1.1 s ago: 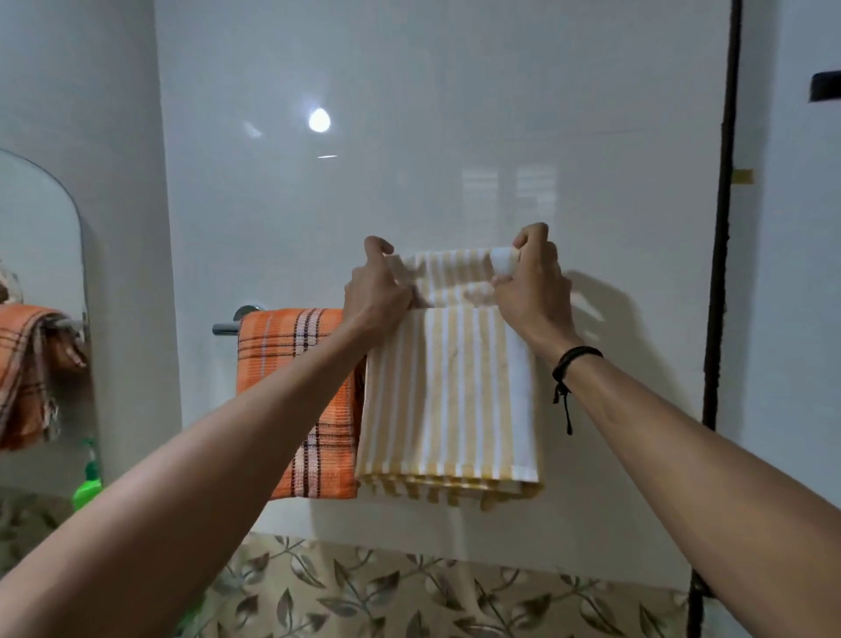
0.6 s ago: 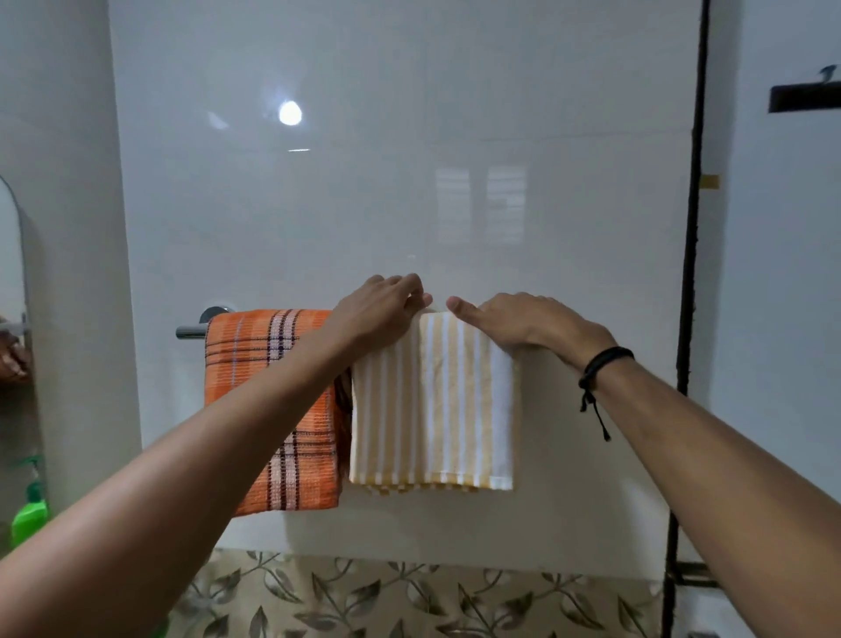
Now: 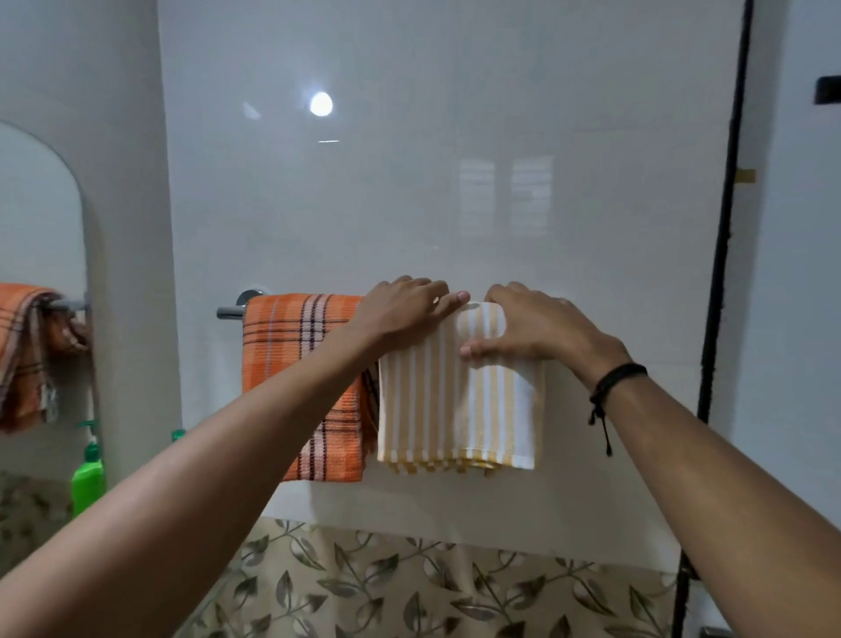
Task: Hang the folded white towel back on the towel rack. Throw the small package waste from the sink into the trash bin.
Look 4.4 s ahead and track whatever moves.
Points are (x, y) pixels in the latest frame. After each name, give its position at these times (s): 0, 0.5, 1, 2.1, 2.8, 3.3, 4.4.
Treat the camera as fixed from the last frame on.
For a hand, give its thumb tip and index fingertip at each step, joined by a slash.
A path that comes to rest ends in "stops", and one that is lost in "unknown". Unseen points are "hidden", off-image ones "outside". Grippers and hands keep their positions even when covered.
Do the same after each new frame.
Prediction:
white towel with yellow stripes: (460, 387) (449, 389) (433, 383) (433, 383) (433, 383) hidden hidden
left hand: (461, 293)/(445, 303) (423, 339)/(426, 297) (318, 509)/(332, 453) outside outside outside unknown
right hand: (459, 354)/(490, 317) (485, 357)/(495, 313) (434, 508)/(431, 494) outside outside outside unknown

